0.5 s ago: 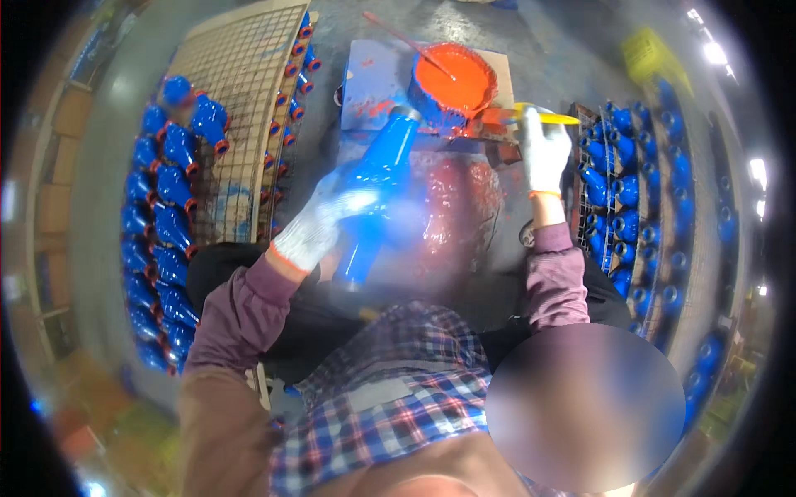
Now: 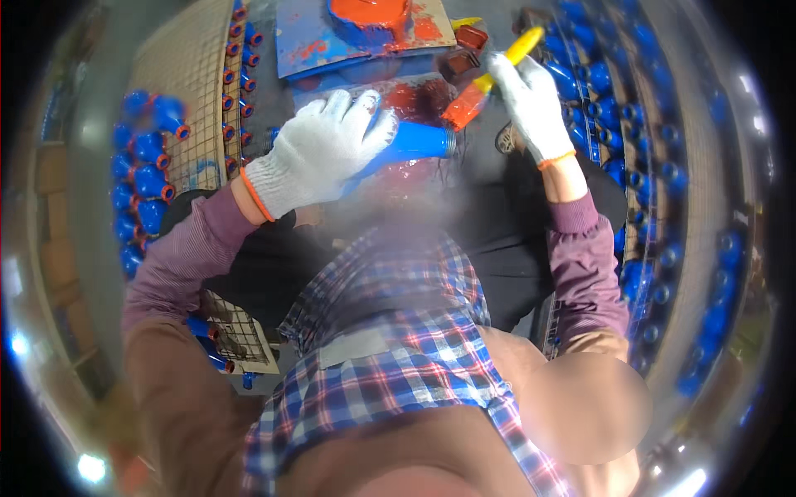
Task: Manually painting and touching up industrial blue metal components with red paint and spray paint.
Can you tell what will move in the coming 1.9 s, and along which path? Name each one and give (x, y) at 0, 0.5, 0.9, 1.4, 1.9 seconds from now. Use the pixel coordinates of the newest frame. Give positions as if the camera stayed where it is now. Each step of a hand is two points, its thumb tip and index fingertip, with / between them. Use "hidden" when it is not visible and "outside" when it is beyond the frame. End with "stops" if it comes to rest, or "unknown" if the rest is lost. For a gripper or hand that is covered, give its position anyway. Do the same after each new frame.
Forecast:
blue metal pipe fitting: (367, 149) (371, 151) (363, 181) (360, 156) (379, 170)
yellow-handled paintbrush: (493, 77) (503, 111) (488, 129) (474, 117) (489, 88)
left hand: (356, 156)/(385, 116) (364, 172)/(383, 113) (343, 163)/(357, 150) (362, 165)/(391, 174) (320, 148)/(392, 155)
right hand: (494, 58)/(491, 69) (489, 112)/(495, 100) (491, 138)/(494, 121) (479, 132)/(482, 112) (483, 102)/(488, 77)

